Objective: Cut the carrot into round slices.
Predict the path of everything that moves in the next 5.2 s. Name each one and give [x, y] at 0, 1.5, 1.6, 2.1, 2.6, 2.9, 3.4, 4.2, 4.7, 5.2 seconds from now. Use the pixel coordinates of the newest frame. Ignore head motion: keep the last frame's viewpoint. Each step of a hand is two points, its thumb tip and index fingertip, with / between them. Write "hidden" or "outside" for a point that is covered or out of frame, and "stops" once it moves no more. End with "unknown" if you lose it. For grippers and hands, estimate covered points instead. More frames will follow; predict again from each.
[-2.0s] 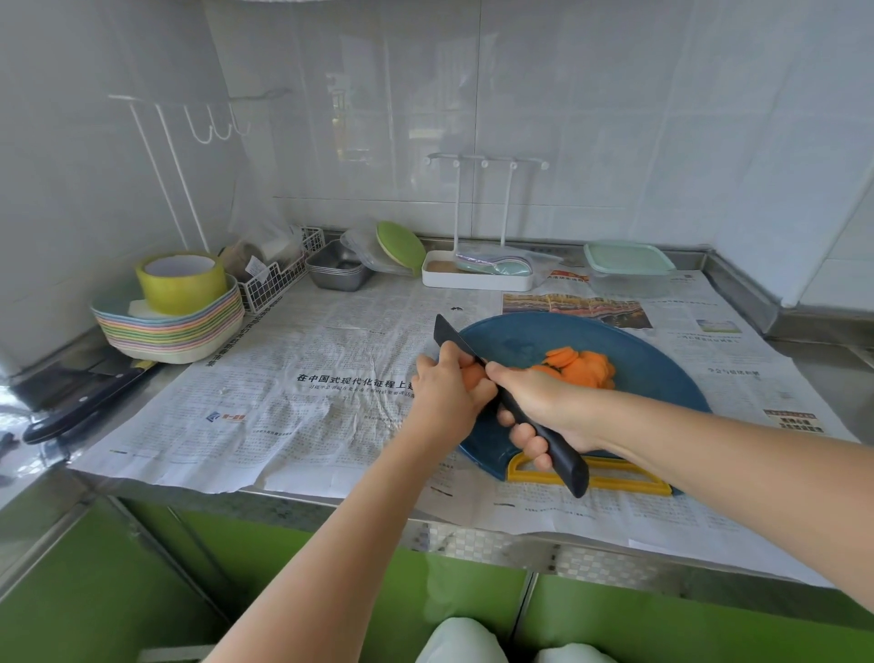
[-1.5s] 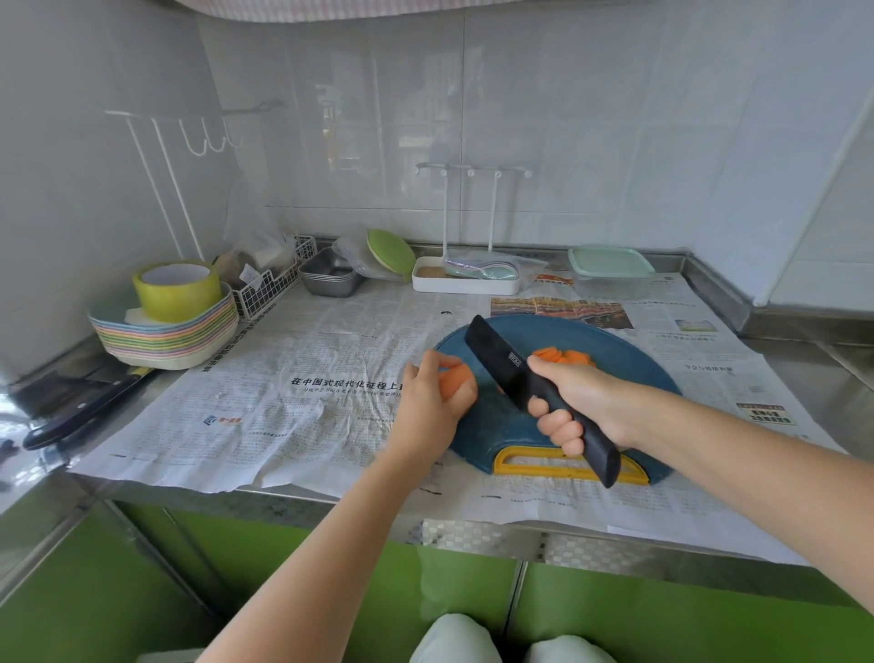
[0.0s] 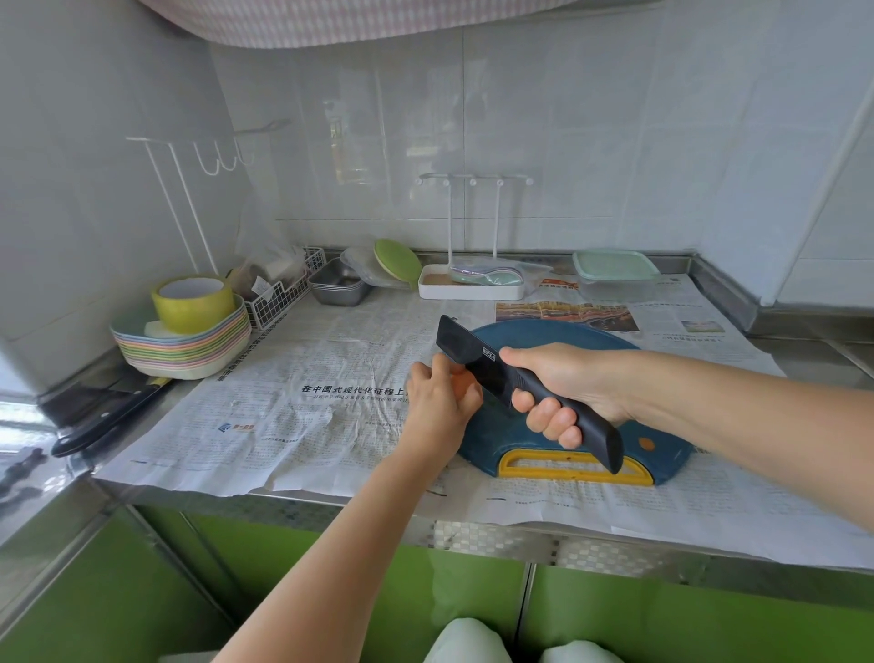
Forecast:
black kitchen knife: [516, 383] [490, 390] [492, 391] [483, 399] [516, 384] [515, 385] [515, 386] [503, 389] [496, 393] [489, 396]
right hand: [496, 350]/[524, 400] [481, 364]/[500, 414] [480, 365]/[500, 415] [472, 375]/[490, 427] [510, 353]/[526, 407] [502, 353]/[524, 412] [501, 357]/[527, 415] [493, 363]/[518, 413] [487, 365]/[507, 417] [478, 368]/[499, 421]

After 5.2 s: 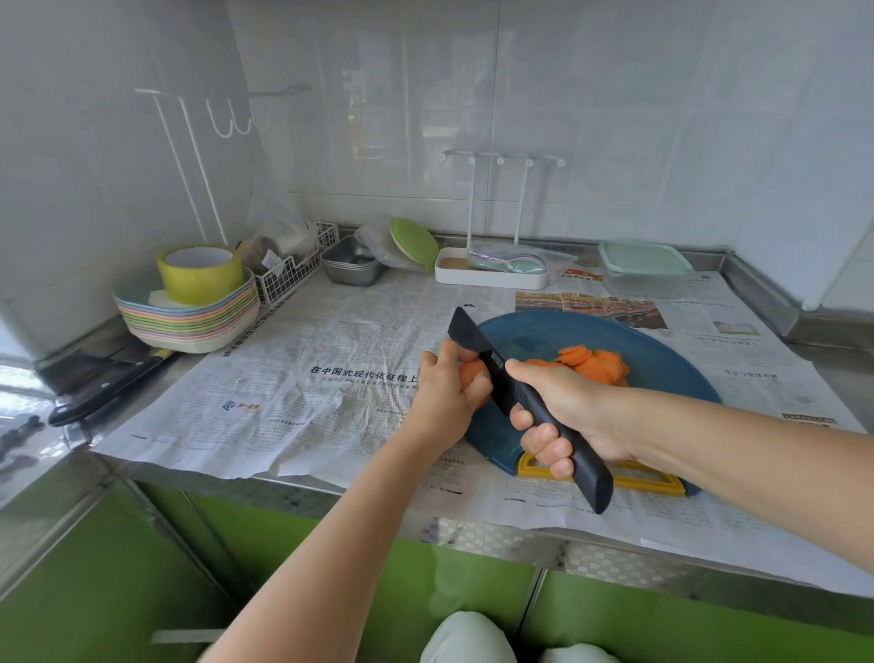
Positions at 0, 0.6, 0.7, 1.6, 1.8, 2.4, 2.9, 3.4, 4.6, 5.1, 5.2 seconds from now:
black kitchen knife: [513, 392] [507, 398] [506, 397] [542, 400] [579, 407] [585, 407] [575, 402] [569, 404] [541, 404] [543, 414] [557, 426]
carrot piece: [471, 373] [468, 377] [468, 376] [461, 376] [472, 381] [498, 404] stops
left hand: [480, 372]/[473, 354] [473, 369]/[464, 355] [473, 368]/[464, 355] [475, 378]/[463, 353] [487, 378]/[473, 359] [522, 399]/[501, 393] [526, 398]/[510, 389] [522, 397]/[503, 385] [503, 394]/[494, 386] [509, 398]/[494, 386] [510, 400]/[496, 388]
right hand: [502, 361]/[525, 420] [494, 367]/[514, 431] [495, 365]/[515, 427] [532, 383]/[544, 428] [579, 426]/[588, 429] [593, 387]/[614, 448] [578, 380]/[602, 435] [570, 381]/[596, 439] [531, 392]/[568, 440] [539, 406]/[575, 455] [548, 419]/[587, 465]

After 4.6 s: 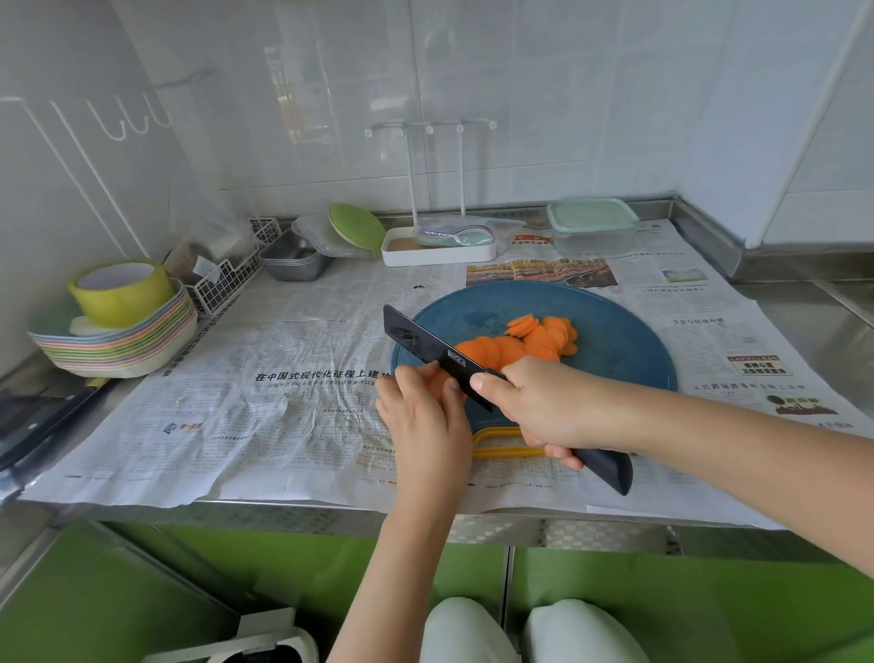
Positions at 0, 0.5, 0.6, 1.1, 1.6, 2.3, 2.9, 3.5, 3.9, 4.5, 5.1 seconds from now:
black kitchen knife: [479, 384] [482, 394] [496, 404] [494, 403] [482, 401] [512, 393] [517, 394] [508, 390] [511, 385] [491, 393] [483, 407]
carrot piece: [437, 383] [438, 383] [441, 386] [443, 386] [440, 386] [435, 395] [444, 399] [441, 393] [447, 398] [442, 395] [439, 396]
left hand: [445, 377]/[436, 370] [452, 380]/[436, 370] [453, 382]/[438, 372] [455, 384]/[437, 369] [451, 381]/[437, 367] [447, 390]/[435, 368] [453, 393]/[440, 373] [449, 392]/[437, 369] stops
right hand: [468, 374]/[510, 416] [478, 387]/[518, 431] [487, 398]/[529, 439] [485, 396]/[524, 437] [469, 391]/[509, 428] [497, 370]/[530, 420] [506, 367]/[547, 421] [495, 365]/[536, 413] [492, 362]/[540, 411] [470, 373]/[514, 421] [476, 397]/[514, 445]

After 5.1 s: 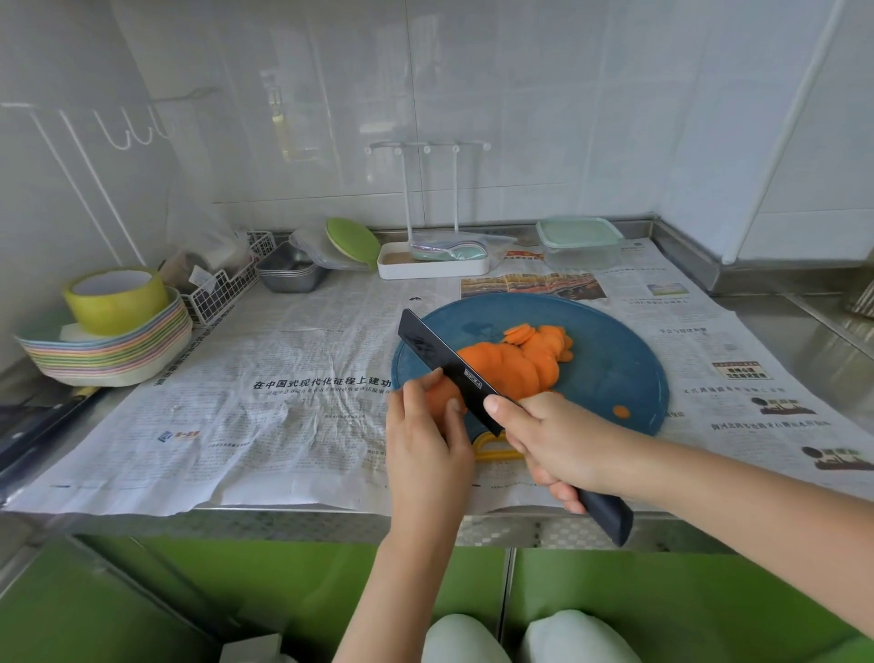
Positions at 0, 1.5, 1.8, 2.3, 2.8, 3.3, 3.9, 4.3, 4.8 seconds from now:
black kitchen knife: [489, 407] [477, 407] [479, 402] [476, 411] [469, 414] [469, 400] [514, 373] [517, 365] [503, 374]
carrot piece: [444, 399] [430, 402] [435, 400] [431, 399] [429, 396] [441, 405] [442, 379] stops
left hand: [451, 399]/[443, 375] [453, 403]/[434, 376] [455, 405]/[435, 374] [453, 403]/[434, 373] [448, 399]/[428, 366] [453, 426]/[439, 372] [458, 388]/[444, 355] [464, 389]/[446, 360] [462, 390]/[444, 364]
right hand: [482, 398]/[520, 445] [476, 395]/[510, 440] [474, 387]/[510, 437] [472, 395]/[504, 443] [465, 405]/[501, 447] [458, 392]/[490, 442] [504, 351]/[527, 403] [506, 344]/[540, 392] [497, 356]/[510, 391]

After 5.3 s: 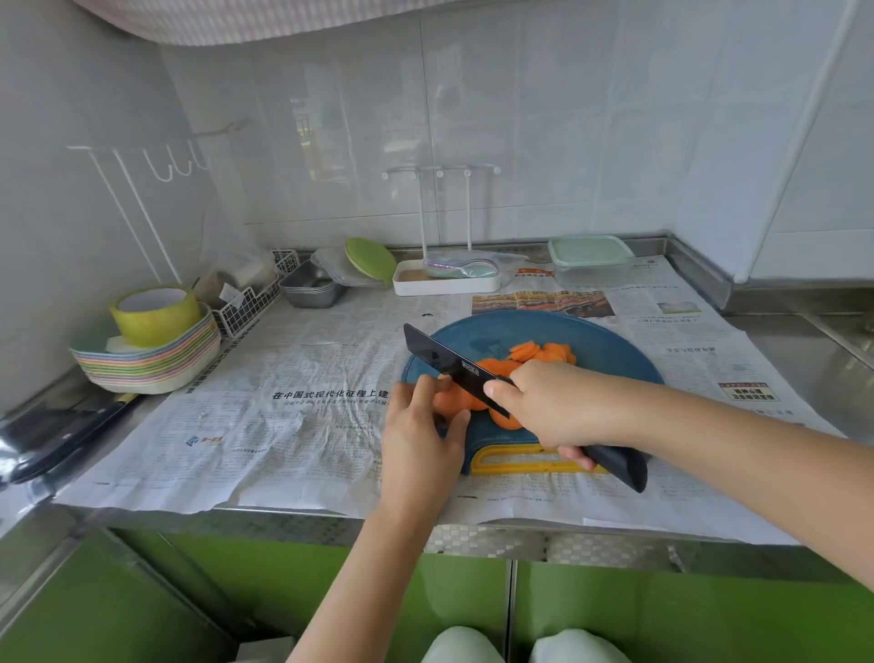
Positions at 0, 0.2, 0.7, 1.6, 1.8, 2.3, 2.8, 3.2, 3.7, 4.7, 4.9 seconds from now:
black kitchen knife: [497, 394] [497, 397] [488, 400] [466, 400] [462, 408] [483, 400] [496, 390] [495, 396] [486, 400] [471, 407] [471, 409]
carrot piece: [449, 401] [451, 403] [448, 401] [428, 394] [422, 390] [423, 399] stops
left hand: [464, 413]/[446, 387] [464, 415]/[450, 383] [460, 408]/[447, 381] [433, 389]/[427, 375] [420, 373]/[420, 372] [426, 397]/[419, 376] [441, 404]/[426, 379] [443, 407]/[427, 388] [441, 407]/[424, 390] stops
right hand: [486, 383]/[519, 417] [485, 391]/[515, 419] [479, 395]/[515, 435] [450, 397]/[490, 441] [447, 398]/[486, 449] [471, 378]/[492, 421] [484, 363]/[516, 413] [479, 373]/[514, 424] [474, 378]/[509, 426] [461, 394]/[493, 443] [461, 393]/[500, 443]

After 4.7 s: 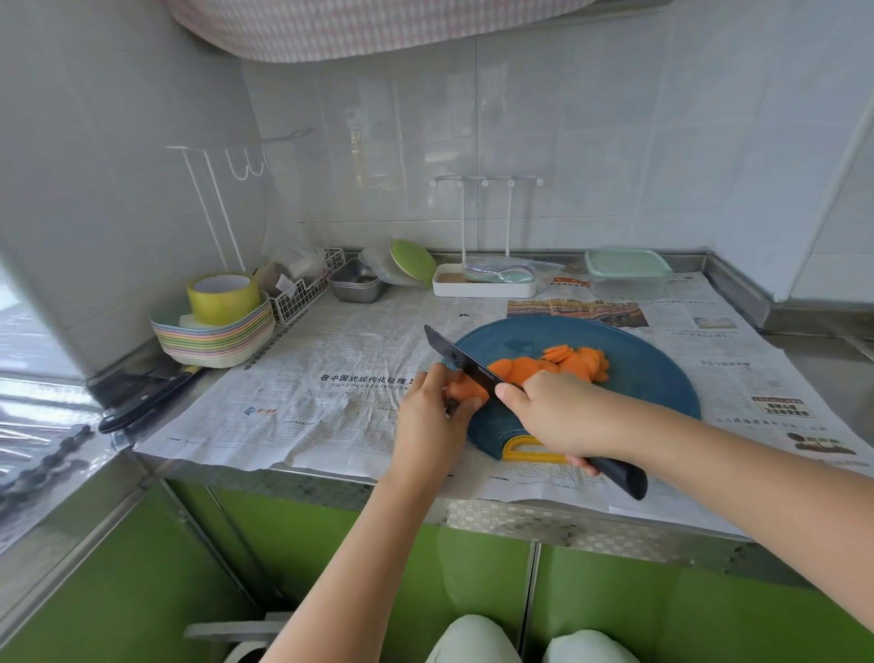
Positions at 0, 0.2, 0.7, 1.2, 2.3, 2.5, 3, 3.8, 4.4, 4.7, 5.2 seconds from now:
black kitchen knife: [507, 395] [507, 396] [502, 390] [494, 391] [504, 388] [501, 385] [500, 386] [491, 388] stops
left hand: [478, 397]/[460, 384] [478, 400]/[461, 384] [476, 396]/[459, 380] [471, 396]/[456, 379] [478, 397]/[459, 376] [478, 395]/[456, 374] stops
right hand: [499, 382]/[526, 430] [498, 381]/[532, 430] [488, 380]/[509, 408] [484, 382]/[510, 413] [505, 354]/[516, 411] [492, 354]/[536, 414] [484, 357]/[532, 419] [475, 365]/[520, 431] [469, 361]/[517, 425] [468, 370]/[517, 435] [478, 364]/[510, 419]

